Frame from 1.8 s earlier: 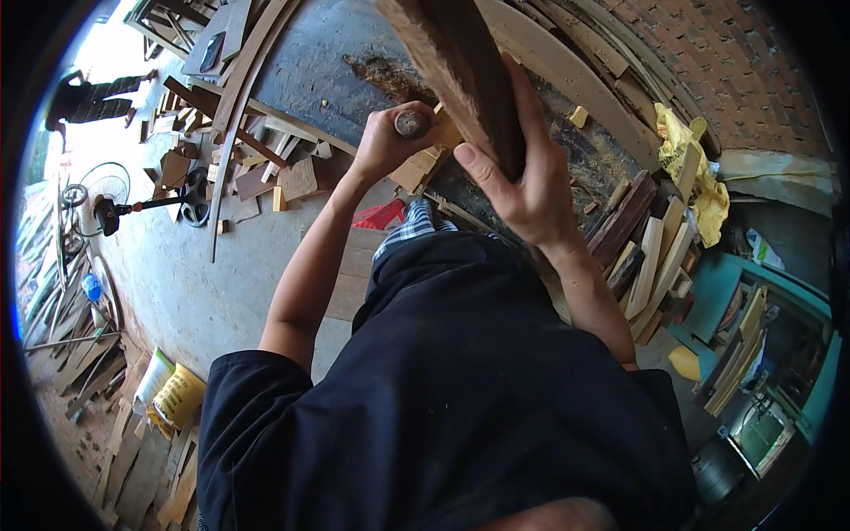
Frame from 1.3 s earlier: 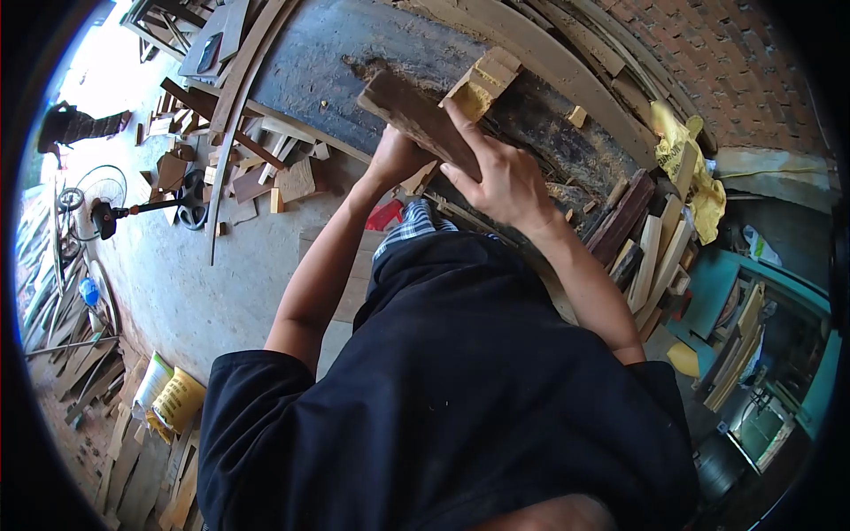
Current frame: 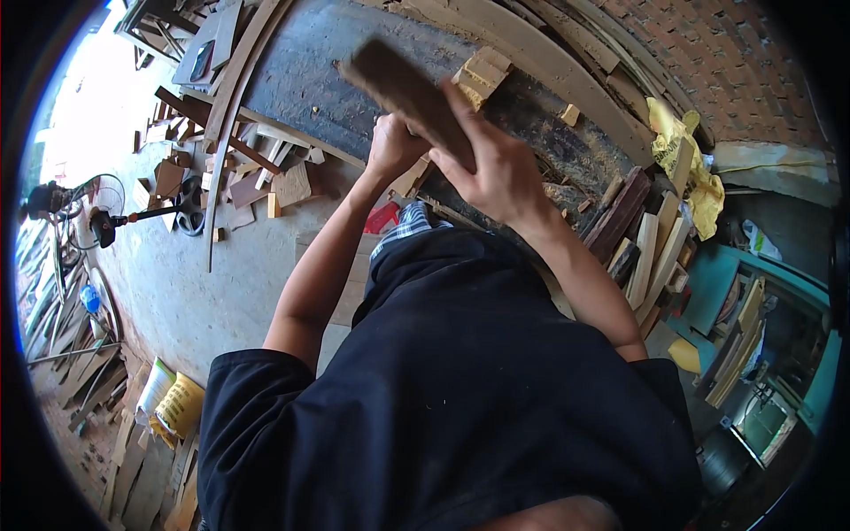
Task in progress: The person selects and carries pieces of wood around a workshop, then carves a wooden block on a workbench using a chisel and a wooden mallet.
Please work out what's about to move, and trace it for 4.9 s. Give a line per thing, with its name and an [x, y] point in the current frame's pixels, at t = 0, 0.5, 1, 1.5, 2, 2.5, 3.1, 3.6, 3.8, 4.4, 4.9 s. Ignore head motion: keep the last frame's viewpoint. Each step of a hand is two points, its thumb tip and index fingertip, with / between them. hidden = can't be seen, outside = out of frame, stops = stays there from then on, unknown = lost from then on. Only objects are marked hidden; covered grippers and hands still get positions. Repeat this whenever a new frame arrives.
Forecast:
dark wooden mallet: [422, 109] [483, 119] [437, 113] [484, 101] [467, 77] [409, 125] [465, 104] [411, 82] [401, 104] [415, 115] [479, 106]
wooden-handled chisel: hidden [391, 107] [388, 103] [386, 100] [407, 116] [406, 112] [404, 107] [398, 119] [397, 123] [397, 137] [385, 126]
left hand: [437, 133]/[430, 113] [422, 116]/[418, 109] [448, 131]/[438, 111] [418, 109]/[414, 101] [430, 122]/[424, 113] [432, 137]/[424, 117] [429, 116]/[419, 109] [426, 123]/[420, 108] [425, 128]/[418, 111] [427, 139]/[421, 122] [416, 128]/[412, 118]
right hand: [440, 157]/[453, 83] [483, 151]/[509, 97] [454, 152]/[469, 85] [479, 135]/[507, 78] [464, 135]/[503, 59] [431, 160]/[444, 86] [465, 144]/[494, 78] [420, 144]/[450, 56] [424, 154]/[429, 75] [432, 157]/[448, 83] [476, 144]/[507, 86]

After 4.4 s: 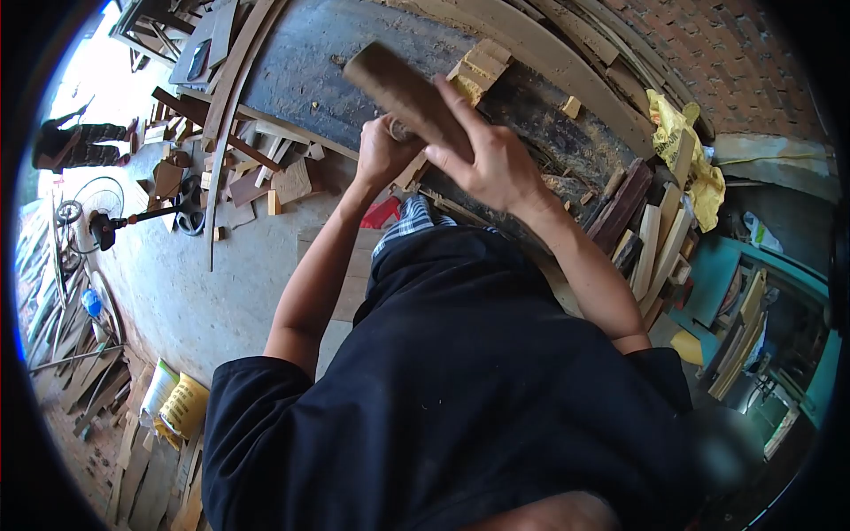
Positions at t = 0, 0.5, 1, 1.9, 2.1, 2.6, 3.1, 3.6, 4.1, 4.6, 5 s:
dark wooden mallet: [420, 108] [483, 97] [420, 106] [429, 104] [420, 80] [461, 85] [482, 80] [473, 55] [391, 116] [413, 114] [463, 98]
wooden-handled chisel: [400, 130] [387, 119] [399, 146] hidden hidden [406, 122] [399, 119] [398, 121] [390, 127] [382, 133] [375, 138]
left hand: [430, 132]/[424, 115] [419, 121]/[415, 111] [426, 146]/[424, 128] [433, 119]/[430, 95] [426, 117]/[421, 98] [432, 128]/[428, 115] [429, 125]/[429, 113] [426, 126]/[423, 114] [418, 136]/[417, 120] [426, 139]/[424, 121] [408, 130]/[408, 123]
right hand: [437, 150]/[452, 75] [482, 136]/[511, 78] [438, 159]/[448, 84] [442, 148]/[457, 72] [438, 142]/[458, 62] [463, 125]/[492, 65] [478, 123]/[515, 63] [461, 110]/[509, 31] [419, 166]/[427, 83] [430, 163]/[438, 81] [463, 135]/[489, 78]

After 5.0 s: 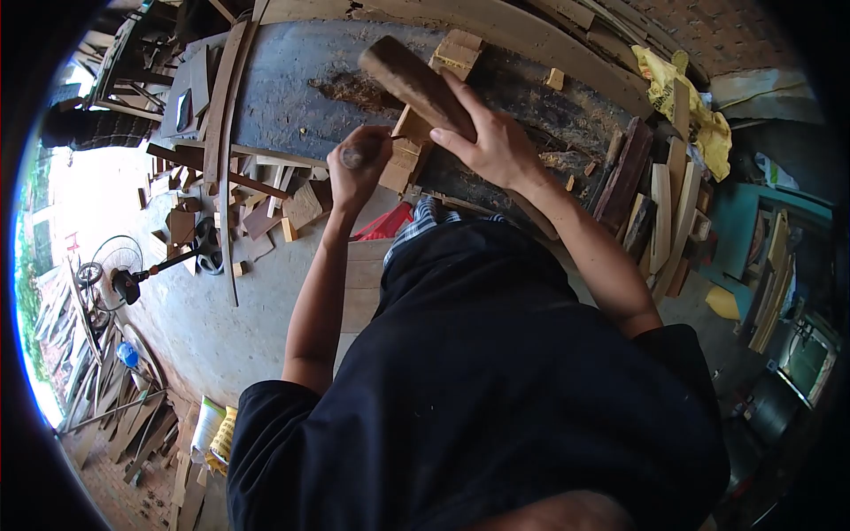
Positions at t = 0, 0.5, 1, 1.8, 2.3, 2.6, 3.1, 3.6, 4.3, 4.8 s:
dark wooden mallet: [428, 97] [441, 90] [389, 117] [420, 74] [371, 126] [453, 86] [398, 71] [470, 93] [572, 158] [605, 173]
wooden-handled chisel: [357, 154] [352, 147] [394, 153] [377, 120] [359, 130] [348, 136] [391, 137] [356, 79] [441, 91] [500, 140]
pale carved wooden block: [424, 114] [424, 114] [424, 114] [424, 114] [424, 114] [424, 114] [424, 114] [424, 114] [468, 101] [531, 137]
left hand: [387, 139]/[385, 132] [384, 136]/[381, 128] [417, 150]/[411, 128] [403, 121]/[396, 114] [406, 143]/[399, 125] [385, 123]/[383, 114] [414, 137]/[409, 124] [388, 80]/[384, 81] [448, 109]/[434, 112] [513, 146]/[502, 148]
right hand: [436, 134]/[450, 71] [448, 129]/[465, 60] [417, 163]/[413, 88] [430, 133]/[452, 51] [399, 166]/[399, 84] [448, 127]/[466, 71] [415, 140]/[443, 45] [472, 130]/[494, 75] [554, 183]/[597, 159] [595, 198]/[628, 174]

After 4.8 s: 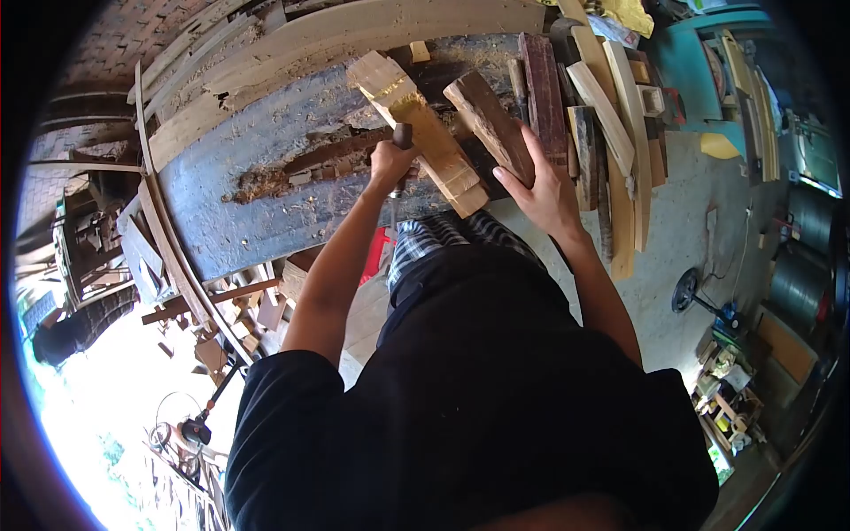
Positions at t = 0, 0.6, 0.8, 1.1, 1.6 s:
dark wooden mallet: [498, 135] [546, 123] [535, 137] [509, 146] [513, 132]
wooden-handled chisel: [400, 149] [384, 72] [385, 76] [371, 91] [381, 53]
pale carved wooden block: [421, 133] [460, 132] [446, 133] [431, 138] [429, 139]
left hand: [414, 148]/[407, 154] [411, 55]/[402, 54] [408, 76]/[400, 64] [381, 94]/[372, 77] [403, 65]/[398, 44]
right hand: [502, 169]/[525, 120] [546, 156]/[570, 115] [529, 171]/[558, 132] [502, 180]/[536, 142] [506, 162]/[537, 125]

